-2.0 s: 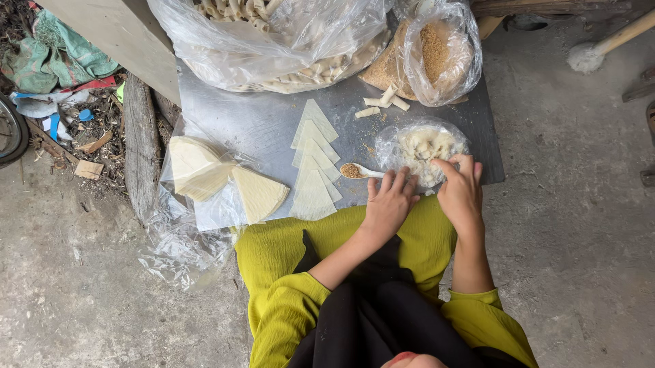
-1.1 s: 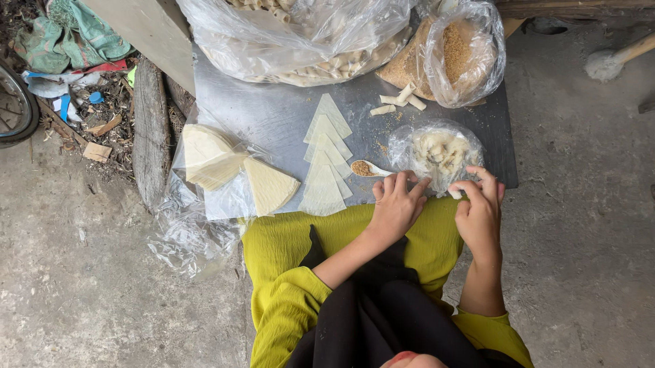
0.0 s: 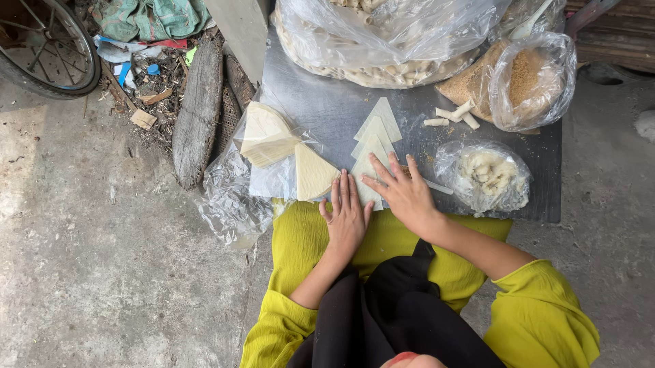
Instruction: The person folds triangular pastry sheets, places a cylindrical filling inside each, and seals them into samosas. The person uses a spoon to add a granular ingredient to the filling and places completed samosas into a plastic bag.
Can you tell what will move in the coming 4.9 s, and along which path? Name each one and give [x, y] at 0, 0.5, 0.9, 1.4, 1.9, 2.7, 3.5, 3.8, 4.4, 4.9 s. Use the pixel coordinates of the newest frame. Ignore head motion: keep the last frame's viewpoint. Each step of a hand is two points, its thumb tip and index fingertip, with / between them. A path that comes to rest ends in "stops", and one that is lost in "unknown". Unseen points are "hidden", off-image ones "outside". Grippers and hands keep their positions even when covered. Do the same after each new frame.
white plastic spoon: [438, 187] [438, 187] [438, 187] [438, 187] [438, 187] [438, 187] [438, 187] [438, 187] [438, 187] [417, 186]
left hand: [371, 200]/[347, 177] [371, 203]/[346, 179] [372, 207]/[351, 180] [373, 207]/[355, 184] [363, 173]/[355, 154] [358, 163]/[358, 155] [355, 165]/[357, 141] [352, 166]/[350, 142] [351, 165]/[353, 148] [346, 170]/[356, 151]
right hand: [390, 185]/[360, 170] [404, 149]/[376, 125] [405, 158]/[375, 138] [399, 161]/[367, 141] [393, 155]/[365, 135] [401, 142]/[369, 124] [416, 124]/[385, 101] [398, 162]/[361, 155] [408, 118]/[381, 97] [427, 199]/[430, 180]

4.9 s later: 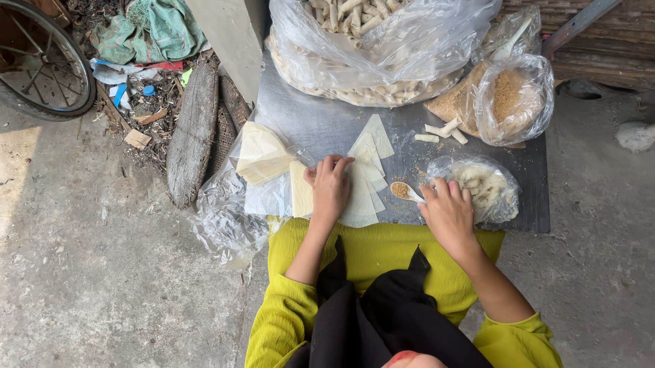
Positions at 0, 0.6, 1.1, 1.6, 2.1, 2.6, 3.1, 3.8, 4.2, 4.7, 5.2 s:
white plastic spoon: [409, 193] [402, 192] [395, 198] [369, 201] [369, 209] [405, 184] stops
left hand: [342, 179]/[350, 161] [350, 174]/[352, 163] [350, 231]/[350, 213] [351, 223]/[354, 216] [353, 223]/[353, 215] [354, 222]/[355, 214] [353, 221]/[355, 213] [352, 217]/[353, 207] [354, 211]/[355, 202] [353, 209]/[354, 201] [355, 206]/[355, 195]
right hand: [420, 206]/[422, 188] [408, 204]/[413, 197] [412, 200]/[412, 197] [389, 209]/[383, 199] [388, 216]/[379, 211] [413, 199]/[412, 189] [375, 230]/[373, 213] [362, 219]/[364, 208] [365, 206]/[367, 200] stops

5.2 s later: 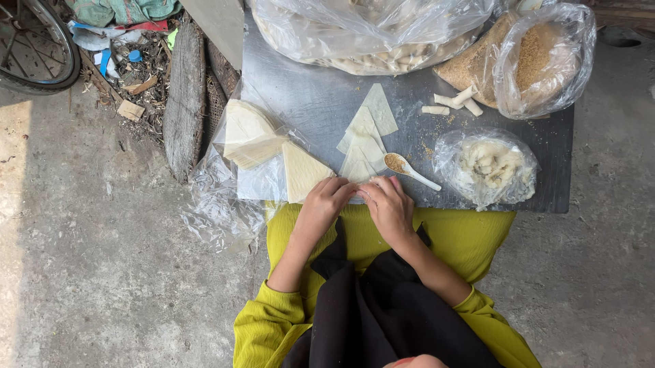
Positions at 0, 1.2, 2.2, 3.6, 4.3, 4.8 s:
white plastic spoon: [409, 170] [409, 170] [409, 170] [404, 169] [543, 76] [514, 78]
triangular pastry sheet: [357, 186] [356, 178] [358, 169] [425, 129] stops
triangular pastry sheet: [357, 164] [357, 164] hidden [368, 187] [364, 182] [371, 185]
left hand: [353, 195]/[352, 184] [350, 188]/[354, 177] [353, 180]/[356, 167] [366, 190]/[361, 170] [364, 207]/[362, 197] [360, 212]/[366, 203]
right hand: [360, 193]/[362, 186] [362, 186]/[366, 174] [365, 180]/[367, 168] [418, 172]/[426, 157] [563, 103]/[560, 92] [525, 86]/[521, 79]

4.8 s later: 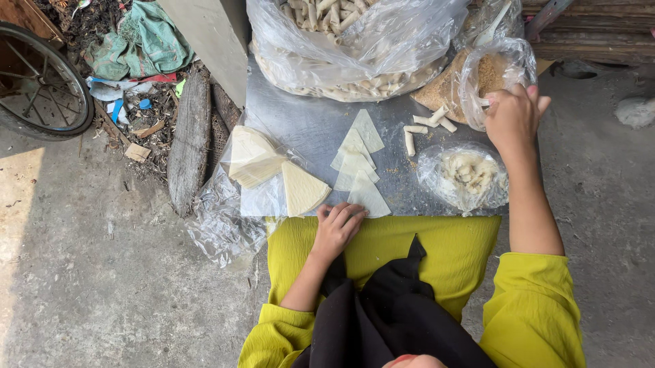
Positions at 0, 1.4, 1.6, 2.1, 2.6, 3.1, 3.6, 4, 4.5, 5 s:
white plastic spoon: [484, 102] [378, 199] [377, 199] [395, 192] [412, 177] stops
triangular pastry sheet: [367, 197] [370, 190] [369, 189] [373, 195] [374, 195] [371, 191] [370, 190] [368, 191] [369, 187] [369, 182]
left hand: [359, 220]/[363, 211] [361, 218]/[365, 212] [360, 220]/[366, 212] [360, 219]/[366, 210] [363, 218]/[366, 208] [363, 216]/[364, 205] [362, 215]/[363, 209] [361, 212]/[360, 206] [362, 211]/[364, 203] [362, 206]/[362, 201]
right hand: [494, 109]/[490, 103] [399, 203]/[393, 195] [400, 204]/[395, 197] [412, 194]/[412, 191] [391, 215]/[397, 204] [378, 219]/[376, 203] [373, 222]/[372, 206] [370, 212]/[370, 204] [372, 207]/[374, 197] [370, 207]/[371, 198]

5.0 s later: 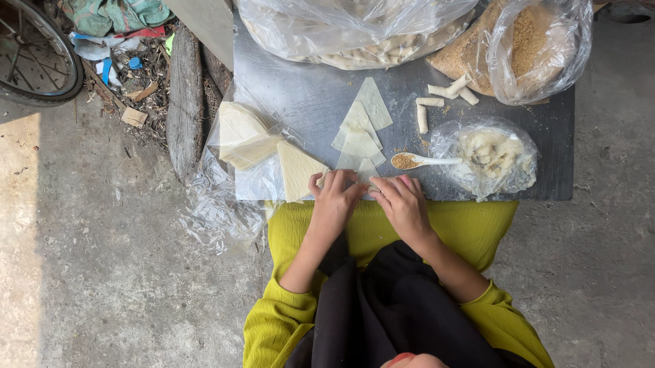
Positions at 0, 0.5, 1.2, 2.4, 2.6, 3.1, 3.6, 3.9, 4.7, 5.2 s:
white plastic spoon: [422, 160] [422, 160] [422, 160] [422, 160] [422, 160] [422, 160] [406, 176] [404, 176] [369, 181] [370, 181]
triangular pastry sheet: [367, 181] [366, 178] [367, 177] [371, 175] [361, 187] [438, 115] stops
triangular pastry sheet: [359, 151] [359, 151] [359, 151] [359, 151] [359, 151] [357, 156] [361, 161] [360, 174] stops
triangular pastry sheet: [357, 124] [357, 124] [357, 124] [357, 124] [357, 124] [357, 124] [357, 124] [355, 145] [343, 156] [343, 156]
left hand: [362, 192]/[362, 187] [361, 190]/[363, 182] [364, 192]/[363, 179] [380, 184]/[374, 163] [363, 195]/[362, 184] [351, 185]/[350, 170] [355, 183]/[354, 176] [356, 200]/[352, 189] stops
right hand: [372, 194]/[373, 183] [371, 193]/[372, 180] [370, 191]/[371, 182] [388, 182]/[392, 168] [376, 191]/[379, 175] [423, 147]/[439, 128] [416, 167]/[419, 166] [417, 174]/[421, 172] [385, 183]/[382, 174] [389, 186]/[380, 179]

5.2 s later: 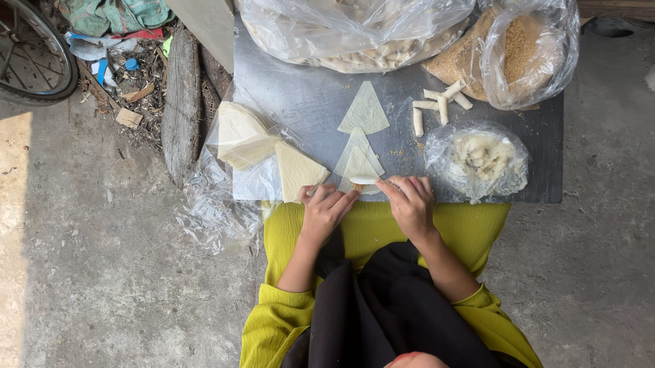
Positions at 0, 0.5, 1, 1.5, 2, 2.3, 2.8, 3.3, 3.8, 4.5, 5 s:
white plastic spoon: [368, 181] [395, 163] [402, 169] stops
triangular pastry sheet: [361, 172] [360, 173] [360, 174] [359, 174] [358, 175] [359, 176] [355, 181] [353, 185] [356, 184] [354, 180] [354, 177]
left hand: [354, 198]/[354, 192] [358, 200]/[360, 188] [352, 198]/[358, 187] [356, 200]/[357, 190] [350, 200]/[354, 189] [351, 197]/[351, 190] [350, 193]/[350, 184] [351, 195]/[351, 186] [354, 193]/[352, 185] [348, 188]/[349, 180] [349, 184]/[349, 176]
right hand: [387, 187]/[379, 180] [409, 170]/[411, 164] [377, 197]/[379, 181] [364, 201]/[363, 182] [363, 201]/[363, 185] [363, 203]/[363, 186] [361, 192]/[362, 185] [357, 197]/[360, 186] [359, 193]/[359, 183] [360, 185]/[357, 176] [357, 184]/[358, 172]

